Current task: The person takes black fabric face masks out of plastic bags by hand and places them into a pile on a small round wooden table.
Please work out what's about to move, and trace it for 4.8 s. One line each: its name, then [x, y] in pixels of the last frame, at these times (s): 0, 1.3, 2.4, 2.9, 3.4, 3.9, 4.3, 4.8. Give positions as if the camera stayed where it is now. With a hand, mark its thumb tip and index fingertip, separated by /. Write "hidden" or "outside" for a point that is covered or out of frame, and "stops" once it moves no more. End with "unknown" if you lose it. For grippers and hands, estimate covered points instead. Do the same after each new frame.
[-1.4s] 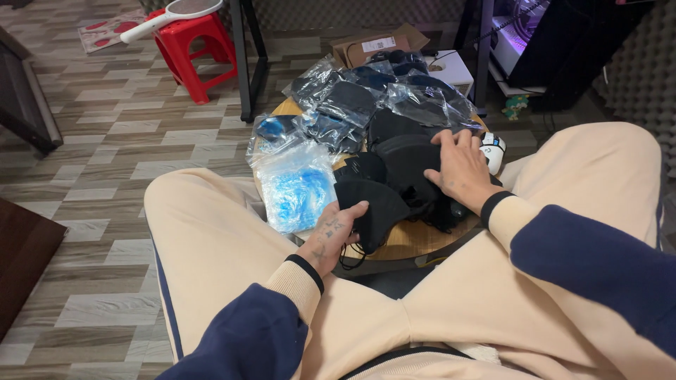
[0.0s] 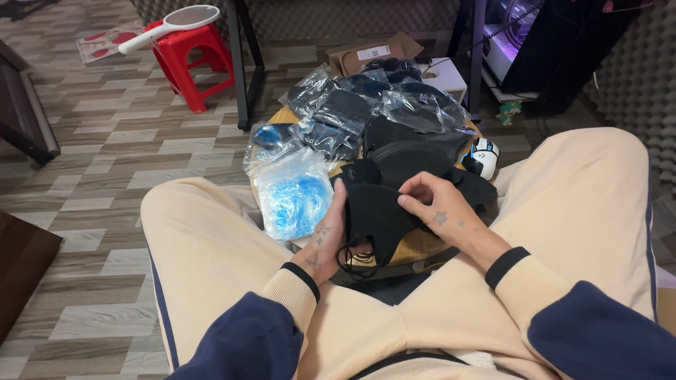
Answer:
stack of black face masks: [365, 224] [371, 221] [362, 218] [357, 213] [363, 222] [372, 221] stops
black fabric face mask: [380, 215] [373, 218] [364, 215] [358, 211] hidden hidden hidden hidden
black fabric face mask: [410, 165] [410, 165] [412, 168] [405, 181] [377, 215] stops
left hand: [352, 176]/[360, 195] [364, 202]/[355, 212] [352, 199]/[344, 207] [345, 195]/[346, 207] [368, 201]/[375, 206] [367, 178]/[354, 200] [335, 177]/[356, 171] [372, 193]/[367, 200]
right hand: [401, 202]/[400, 193] [398, 203]/[394, 202] [433, 155]/[440, 140] [427, 162]/[425, 160] [394, 200]/[397, 196] [394, 199]/[394, 197] [399, 199]/[390, 207] [394, 193]/[390, 193]

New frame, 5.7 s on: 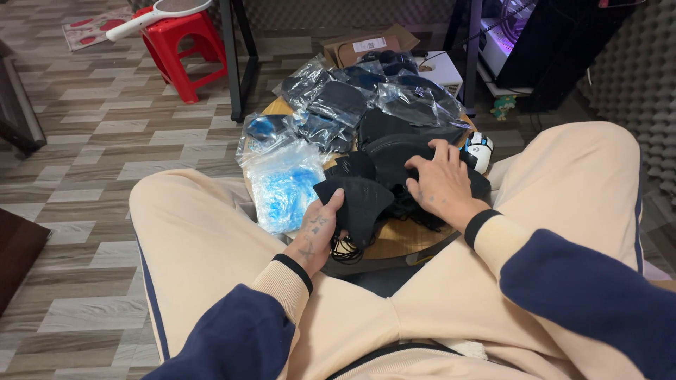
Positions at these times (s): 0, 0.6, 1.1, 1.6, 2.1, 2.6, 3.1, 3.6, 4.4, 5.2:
stack of black face masks: [358, 207] [358, 208] [347, 208] [362, 214] [370, 217] [371, 215] [364, 215] [357, 204] stops
black fabric face mask: [404, 159] [407, 155] [380, 205] [373, 210] [375, 213] [376, 209] [367, 211] [360, 201] stops
black fabric face mask: hidden hidden [405, 156] [405, 156] [405, 156] [405, 156] [405, 156] [405, 156] [402, 161] [423, 146]
left hand: [347, 185]/[344, 193] [346, 185]/[343, 194] [340, 184]/[334, 193] [363, 179]/[366, 194] [364, 175]/[346, 196] [339, 167]/[363, 168] [354, 193]/[344, 203] [345, 183]/[337, 191] [345, 188]/[338, 193] [343, 185]/[332, 193]
right hand: [410, 181]/[411, 167] [432, 136]/[432, 129] [392, 181]/[385, 175] [391, 196]/[392, 190] [393, 193]/[389, 195] [393, 192]/[386, 204] [396, 194]/[391, 193] [416, 178]/[413, 173] [418, 166]/[422, 152] [450, 123]/[444, 119]

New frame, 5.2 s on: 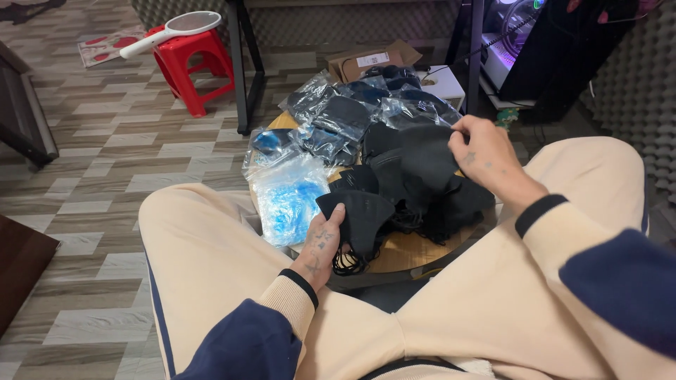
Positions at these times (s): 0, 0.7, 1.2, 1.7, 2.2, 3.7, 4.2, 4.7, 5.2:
stack of black face masks: [359, 220] [363, 225] [372, 227] [371, 223] [373, 225] [362, 218] [354, 219] [360, 224] [370, 227]
black fabric face mask: [426, 160] [377, 219] [377, 223] [376, 219] [376, 222] [365, 215] [355, 215] hidden hidden
black fabric face mask: hidden [408, 170] [408, 170] [408, 170] [408, 170] [410, 174] [398, 195] [374, 218] [379, 222]
left hand: [347, 199]/[336, 206] [356, 193]/[364, 203] [363, 186]/[349, 206] [342, 182]/[363, 176] [369, 197]/[356, 209] [349, 200]/[340, 204] [341, 196]/[334, 201] [364, 200]/[361, 199] [359, 184]/[353, 204]
right hand: [453, 138]/[447, 134] [394, 204]/[398, 200] [393, 206]/[391, 206] [395, 203]/[387, 211] [393, 202]/[389, 204] [431, 161]/[430, 150] [422, 173]/[417, 168] [390, 199]/[392, 192] [396, 203]/[400, 196]

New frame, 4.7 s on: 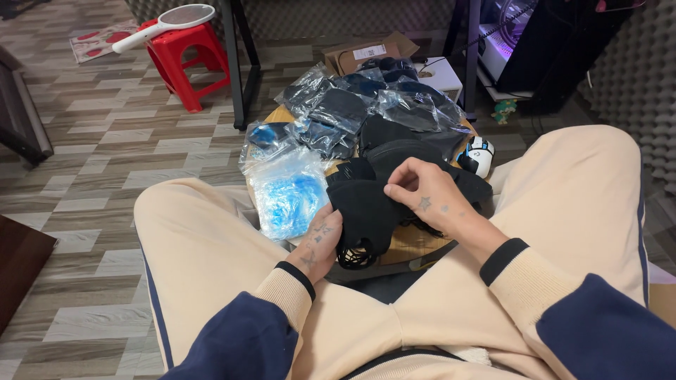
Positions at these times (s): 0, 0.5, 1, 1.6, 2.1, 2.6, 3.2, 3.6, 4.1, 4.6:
black fabric face mask: [401, 158] [401, 158] [401, 158] [401, 158] [401, 158] [401, 158] [413, 162] [385, 204] [377, 211] [376, 214]
left hand: [360, 193]/[357, 193] [355, 177]/[350, 197] [332, 169]/[356, 166] [366, 191]/[359, 203] [344, 191]/[332, 197] [350, 192]/[337, 195] [346, 189]/[333, 193] [342, 187]/[343, 195] [358, 185]/[363, 192] [361, 180]/[357, 198]
right hand: [386, 191]/[388, 185] [393, 196]/[396, 188] [397, 193]/[388, 201] [390, 193]/[387, 195] [408, 183]/[407, 179] [417, 186]/[415, 173] [439, 140]/[436, 136] [407, 179]/[401, 178] [400, 197]/[404, 193] [392, 197]/[390, 201]

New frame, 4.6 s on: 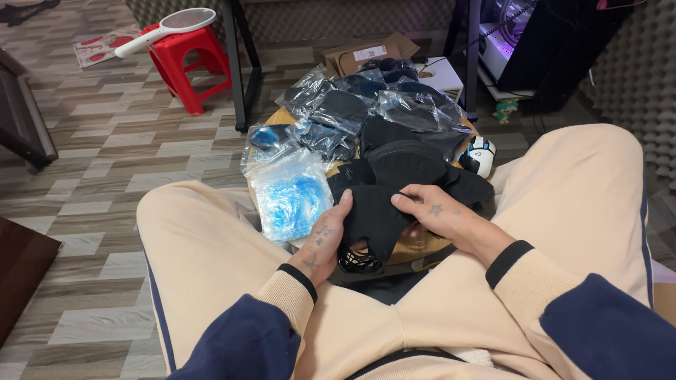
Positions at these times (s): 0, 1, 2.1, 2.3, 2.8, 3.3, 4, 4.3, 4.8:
stack of black face masks: [371, 221] [364, 219] [362, 216] [362, 217] [350, 213] [361, 220] [371, 222] [369, 218] [373, 223]
black fabric face mask: [376, 216] [366, 216] [364, 213] [364, 213] [350, 210] hidden hidden hidden hidden
black fabric face mask: [406, 164] [406, 164] [402, 169] [407, 168] [391, 190] [375, 213] [375, 217] [373, 212] [375, 218]
left hand: [362, 183]/[358, 200] [349, 195]/[344, 204] [344, 194]/[337, 203] [343, 194]/[337, 203] [337, 188]/[329, 198] [362, 195]/[363, 202] [361, 186]/[357, 204] [335, 173]/[359, 169] [371, 191]/[362, 202]
right hand: [393, 199]/[391, 203] [397, 190]/[400, 181] [423, 160]/[424, 149] [431, 149]/[431, 143] [413, 167]/[408, 161] [394, 200]/[397, 191] [391, 200]/[388, 202] [396, 195]/[388, 207] [390, 196]/[385, 203]

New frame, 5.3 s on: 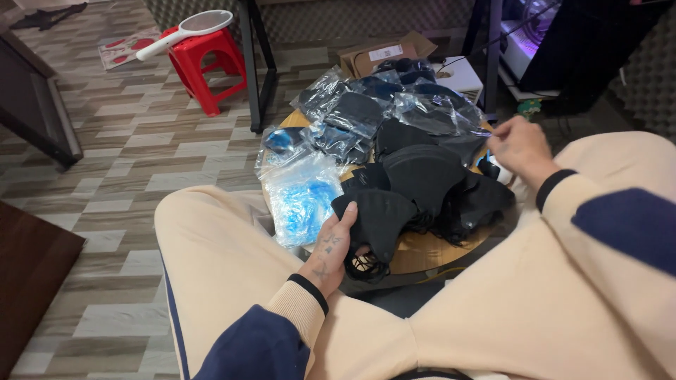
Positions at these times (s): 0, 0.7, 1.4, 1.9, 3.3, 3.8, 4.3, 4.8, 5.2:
white computer mouse: [496, 168] [498, 150] [495, 153] stops
left hand: [355, 201]/[360, 204] [361, 202]/[373, 207] [359, 204]/[370, 210] [359, 204]/[370, 211] [357, 206]/[369, 212] [357, 205]/[370, 212] [355, 203]/[369, 210] stops
right hand: [487, 139]/[494, 137] [483, 161]/[510, 148] [488, 166]/[518, 152] stops

